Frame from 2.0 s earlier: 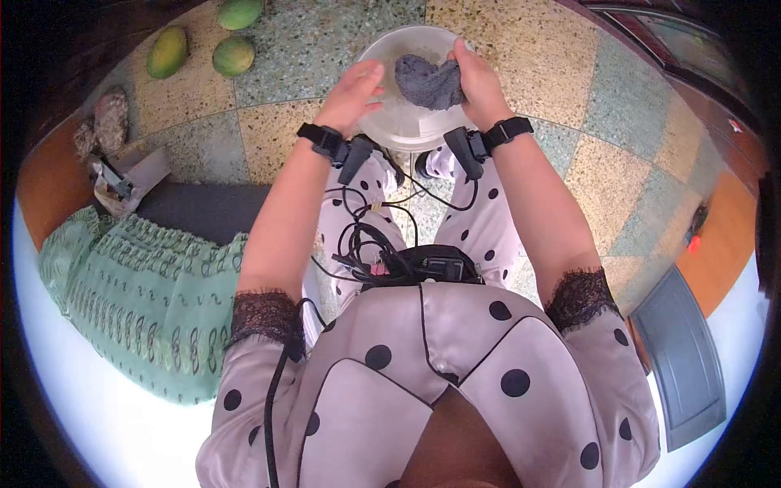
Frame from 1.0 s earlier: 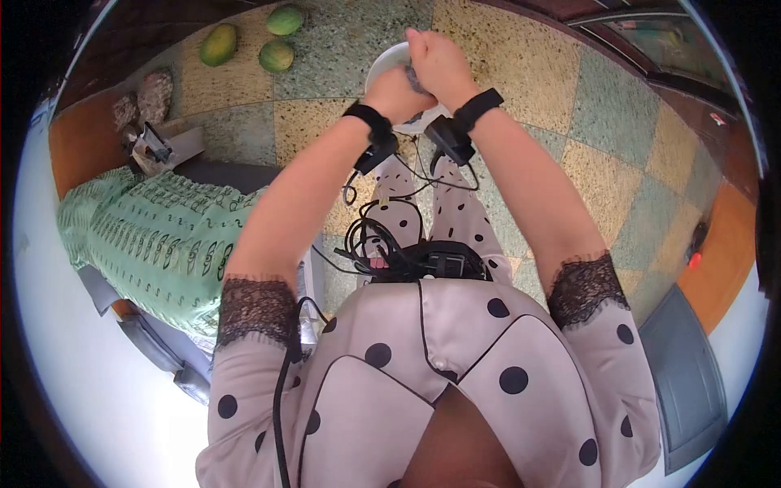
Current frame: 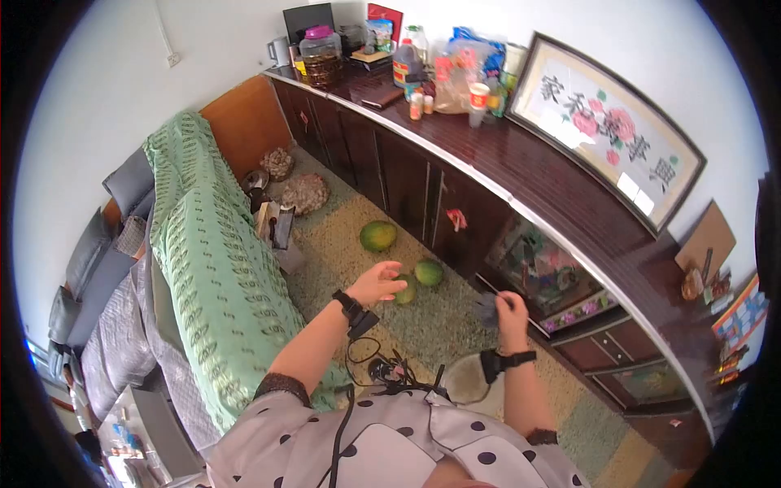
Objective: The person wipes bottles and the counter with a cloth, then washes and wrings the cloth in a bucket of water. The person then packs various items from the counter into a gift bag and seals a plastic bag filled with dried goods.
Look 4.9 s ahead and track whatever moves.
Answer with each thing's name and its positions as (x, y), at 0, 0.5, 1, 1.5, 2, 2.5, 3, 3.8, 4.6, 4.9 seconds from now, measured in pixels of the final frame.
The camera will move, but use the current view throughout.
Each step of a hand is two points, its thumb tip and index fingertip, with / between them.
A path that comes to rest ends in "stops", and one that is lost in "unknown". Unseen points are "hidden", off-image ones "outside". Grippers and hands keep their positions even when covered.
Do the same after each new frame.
gray cleaning cloth: (488, 310) (290, 213) (275, 134) (301, 91) (325, 60) (386, 71) (374, 87) (367, 67) (343, 41) (355, 50)
plastic jug of dark liquid with red cap: (406, 66) (406, 66) (406, 66) (406, 66) (406, 66) (406, 66) (409, 57) (352, 67) (346, 76) (349, 73)
left hand: (404, 279)/(398, 263) (290, 219)/(278, 197) (255, 161)/(252, 149) (274, 97)/(277, 91) (326, 54)/(332, 49) (387, 46)/(396, 47) (412, 45)/(415, 46) (346, 46)/(343, 49) (335, 57)/(335, 60) (335, 57)/(335, 61)
right hand: (499, 300)/(501, 298) (308, 202)/(306, 199) (295, 107)/(292, 108) (336, 73)/(335, 71) (314, 69)/(330, 61) (375, 72)/(391, 74) (361, 84)/(382, 92) (362, 68)/(373, 68) (339, 45)/(340, 39) (358, 45)/(361, 46)

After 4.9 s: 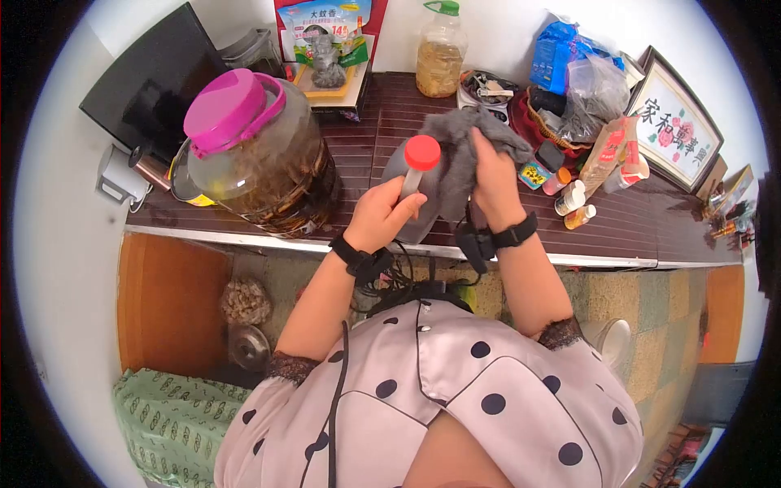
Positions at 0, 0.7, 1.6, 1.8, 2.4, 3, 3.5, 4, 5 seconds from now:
gray cleaning cloth: (466, 149) (445, 125) (446, 123) (452, 188) (469, 150) (466, 191) (466, 212) (454, 204) (469, 155)
plastic jug of dark liquid with red cap: (414, 189) (419, 189) (408, 185) (406, 185) (404, 184) (405, 166) (402, 176) stops
left hand: (422, 198)/(411, 203) (421, 197)/(411, 202) (419, 190)/(414, 198) (414, 189)/(409, 200) (412, 187)/(407, 201) (421, 184)/(421, 191) (388, 145)/(391, 124) (424, 153)/(431, 127) (401, 167)/(394, 127)
right hand: (476, 130)/(464, 124) (431, 127)/(436, 117) (435, 124)/(424, 122) (445, 158)/(430, 177) (440, 168)/(436, 159) (442, 199)/(440, 188) (424, 227)/(429, 208) (414, 220)/(424, 197) (424, 167)/(442, 146)

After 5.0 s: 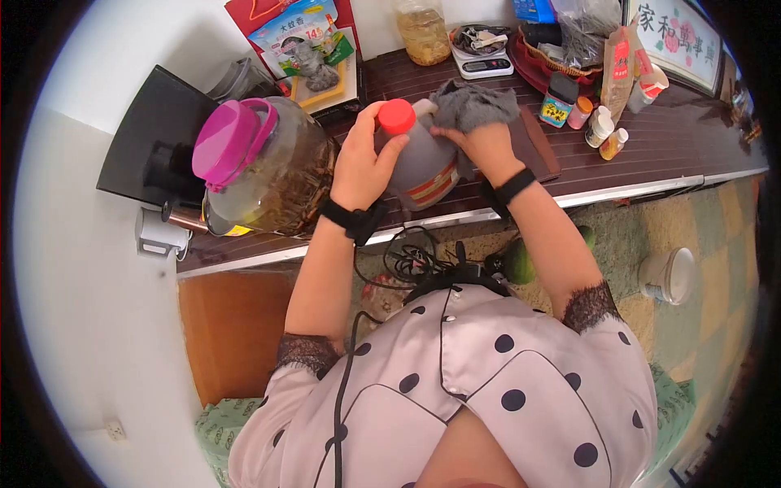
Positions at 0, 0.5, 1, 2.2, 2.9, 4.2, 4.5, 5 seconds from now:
gray cleaning cloth: (473, 107) (462, 132) (446, 112) (438, 208) (471, 176) (496, 208) (480, 180) (498, 199)
plastic jug of dark liquid with red cap: (417, 156) (419, 155) (412, 163) (431, 147) (429, 153) (463, 168) (454, 161) (470, 156)
left hand: (406, 139)/(386, 103) (408, 137)/(386, 100) (405, 136)/(383, 100) (415, 135)/(393, 103) (411, 141)/(405, 94) (450, 158)/(431, 123) (455, 147)/(431, 114) (440, 138)/(422, 92)
right hand: (432, 133)/(445, 107) (427, 144)/(435, 121) (410, 171)/(422, 120) (425, 209)/(418, 209) (451, 183)/(451, 178) (482, 202)/(474, 207) (439, 218)/(452, 192) (475, 213)/(482, 211)

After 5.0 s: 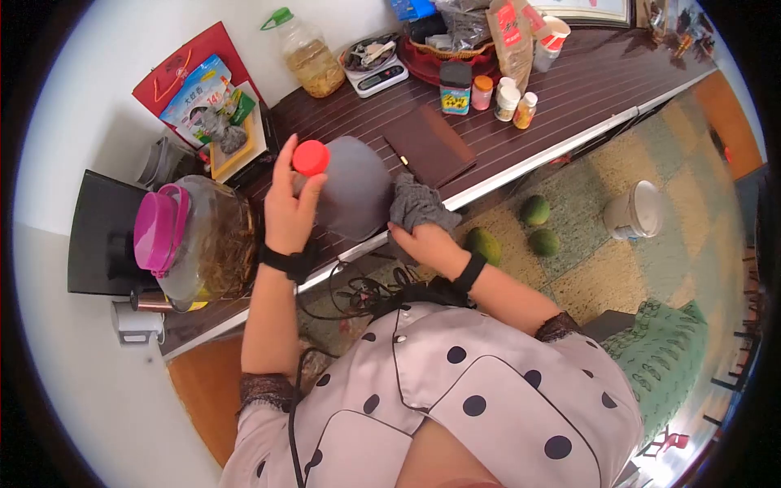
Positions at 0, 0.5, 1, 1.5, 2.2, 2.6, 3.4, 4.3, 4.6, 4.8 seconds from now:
gray cleaning cloth: (420, 205) (412, 107) (422, 133) stops
plastic jug of dark liquid with red cap: (348, 185) (318, 181) (312, 176) (316, 169) (313, 175) (314, 179) (313, 185) stops
red paper gift bag: (189, 78) (189, 78) (189, 78) (176, 79) (124, 40) outside (647, 232) (676, 303) (663, 291) (657, 290)
left hand: (321, 175)/(295, 138) (282, 165)/(245, 148) (286, 171)/(246, 156) (283, 172)/(251, 157) (286, 171)/(249, 155) (286, 177)/(249, 161) (613, 311)/(617, 258) (662, 361)/(669, 339) (650, 313)/(659, 295) (646, 306)/(665, 279)
right hand: (392, 229)/(402, 224) (395, 152)/(409, 145) (366, 97)/(359, 79) (198, 30)/(200, 29) outside unknown

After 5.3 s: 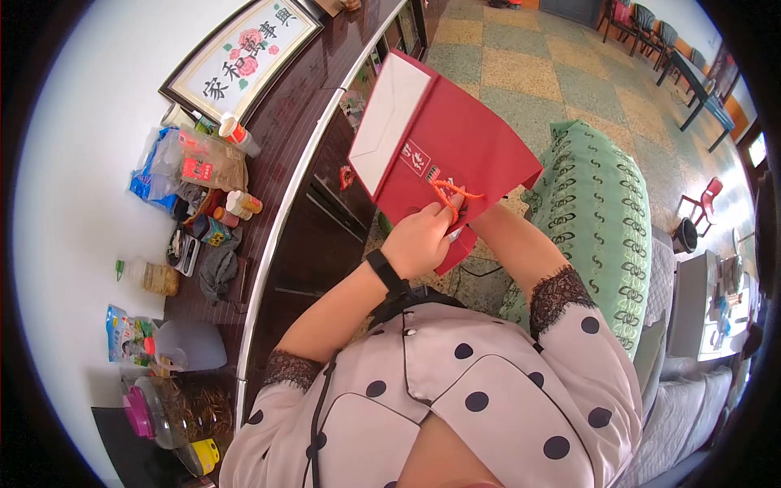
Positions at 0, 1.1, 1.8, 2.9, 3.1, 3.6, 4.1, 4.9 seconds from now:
red paper gift bag: (439, 152) (480, 203) (416, 215) (328, 236) (333, 255) (327, 364) (317, 372) (294, 326)
brown food packet with red label: (212, 162) (212, 162) (212, 162) (212, 162) (212, 162) (212, 162) (213, 165) (171, 156)
left hand: (448, 234)/(457, 196) (407, 205)/(428, 180) (350, 220)/(359, 210) (313, 265)/(315, 263) (324, 297)/(324, 295) (358, 397)/(352, 395) (358, 402)/(351, 405) (330, 363)/(320, 367)
right hand: (441, 201)/(440, 184) (444, 197)/(447, 171) (423, 228)/(416, 219) (257, 168)/(260, 161) (259, 174)/(253, 169) (204, 140)/(190, 137) (195, 150)/(180, 160) (142, 127)/(141, 134)

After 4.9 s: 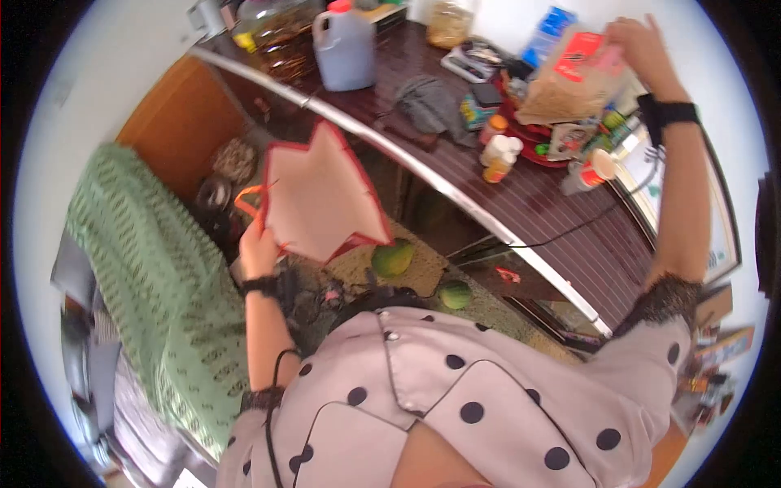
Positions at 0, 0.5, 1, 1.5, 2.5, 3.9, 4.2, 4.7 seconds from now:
red paper gift bag: (322, 195) (330, 222) (311, 213) (351, 217) (336, 208) (308, 224) (312, 229) (328, 238)
brown food packet with red label: (576, 79) (327, 141) (338, 207) (371, 217) (370, 207) (322, 232) (328, 234) (336, 262)
small printed snack pouch: (569, 140) (569, 140) (569, 140) (569, 140) (569, 140) (559, 131) (453, 108) (334, 247)
left hand: (268, 227)/(271, 212) (286, 234)/(282, 212) (283, 250)/(273, 231) (305, 245)/(304, 231) (282, 232)/(289, 225) (259, 264)/(255, 247) (271, 265)/(267, 245) (293, 268)/(283, 248)
right hand: (623, 41)/(613, 38) (351, 80)/(347, 65) (328, 193)/(332, 189) (379, 196)/(383, 199) (391, 202)/(383, 182) (574, 107)/(575, 104) (490, 76)/(484, 66) (323, 232)/(324, 225)

